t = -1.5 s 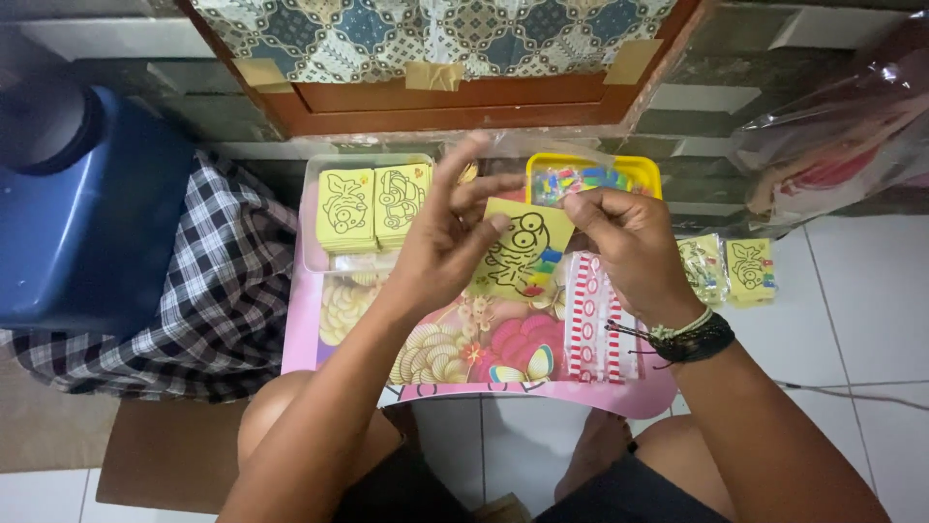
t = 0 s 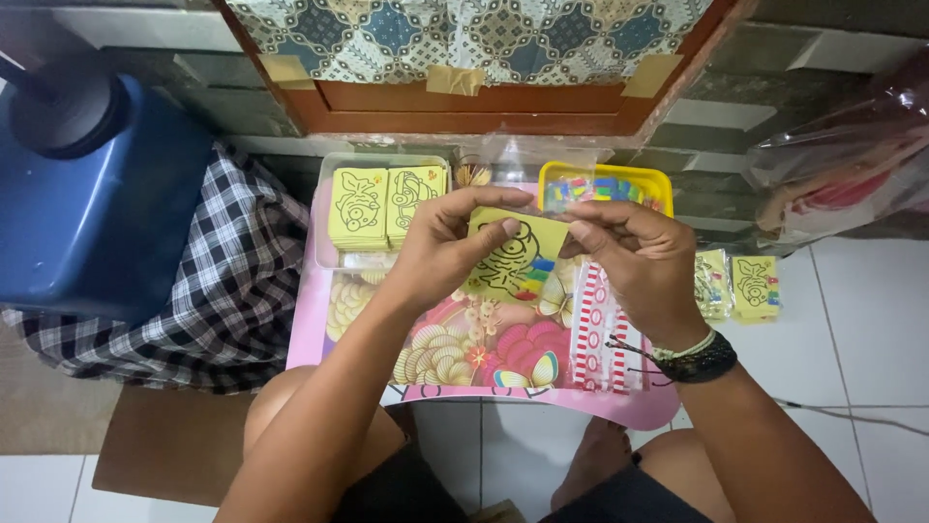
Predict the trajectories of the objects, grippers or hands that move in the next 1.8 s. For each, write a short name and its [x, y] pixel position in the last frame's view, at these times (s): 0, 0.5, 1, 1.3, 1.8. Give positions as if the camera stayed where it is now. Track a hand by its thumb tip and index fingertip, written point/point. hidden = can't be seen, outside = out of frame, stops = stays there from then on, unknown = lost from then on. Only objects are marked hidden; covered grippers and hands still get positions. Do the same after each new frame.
yellow fish picture card in clear plastic bag: [514, 256] [511, 256] [524, 240] [547, 242] [749, 259]
left hand: [522, 221]/[527, 189] [522, 224]/[529, 202] [514, 232]/[520, 210] [526, 234]/[533, 222] [724, 222]/[713, 224]
right hand: [578, 231]/[571, 210] [574, 233]/[571, 208] [571, 228]/[571, 204] [588, 233]/[589, 224] [791, 258]/[801, 236]

